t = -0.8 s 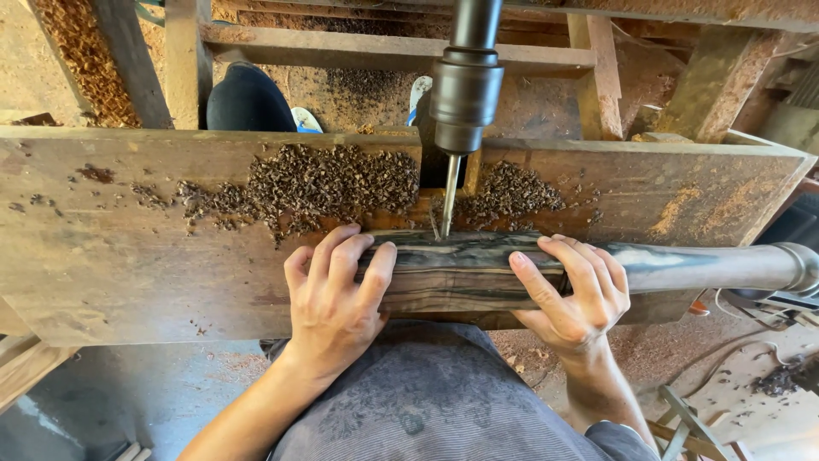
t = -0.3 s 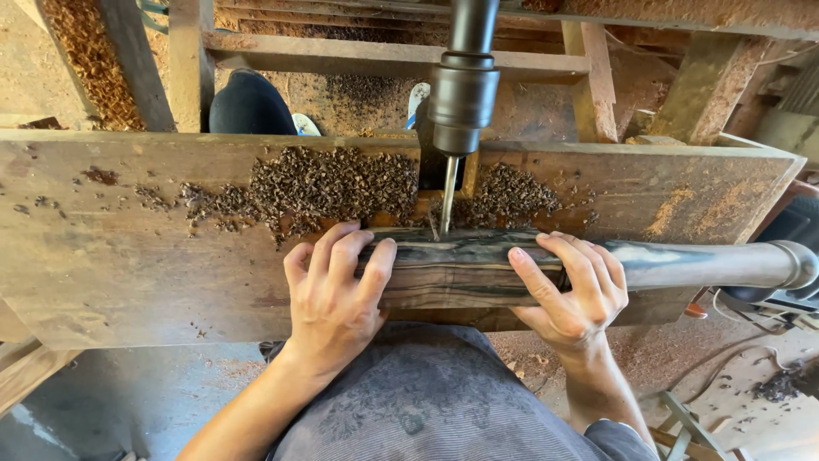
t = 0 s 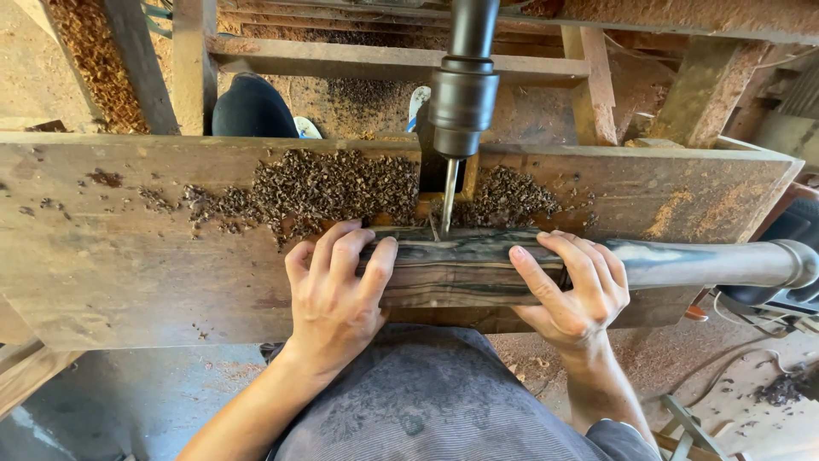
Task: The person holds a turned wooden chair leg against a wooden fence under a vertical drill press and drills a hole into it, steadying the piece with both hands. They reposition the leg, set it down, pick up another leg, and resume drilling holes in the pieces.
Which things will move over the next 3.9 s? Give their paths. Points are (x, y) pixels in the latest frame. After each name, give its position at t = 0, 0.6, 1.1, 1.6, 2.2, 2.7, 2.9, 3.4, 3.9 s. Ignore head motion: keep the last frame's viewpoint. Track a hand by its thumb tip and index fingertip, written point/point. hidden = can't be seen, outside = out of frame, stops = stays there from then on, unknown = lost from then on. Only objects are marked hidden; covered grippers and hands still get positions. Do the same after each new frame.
left hand: (371, 280)/(391, 240) (371, 279)/(391, 236) (372, 276)/(392, 233) (368, 276)/(389, 237) (377, 290)/(393, 257) stops
right hand: (515, 288)/(514, 249) (512, 284)/(515, 244) (510, 285)/(516, 243) (515, 284)/(517, 245) (520, 309)/(516, 267) (516, 305)/(517, 263) (514, 304)/(517, 263) (516, 293)/(517, 263) (518, 297)/(519, 262)

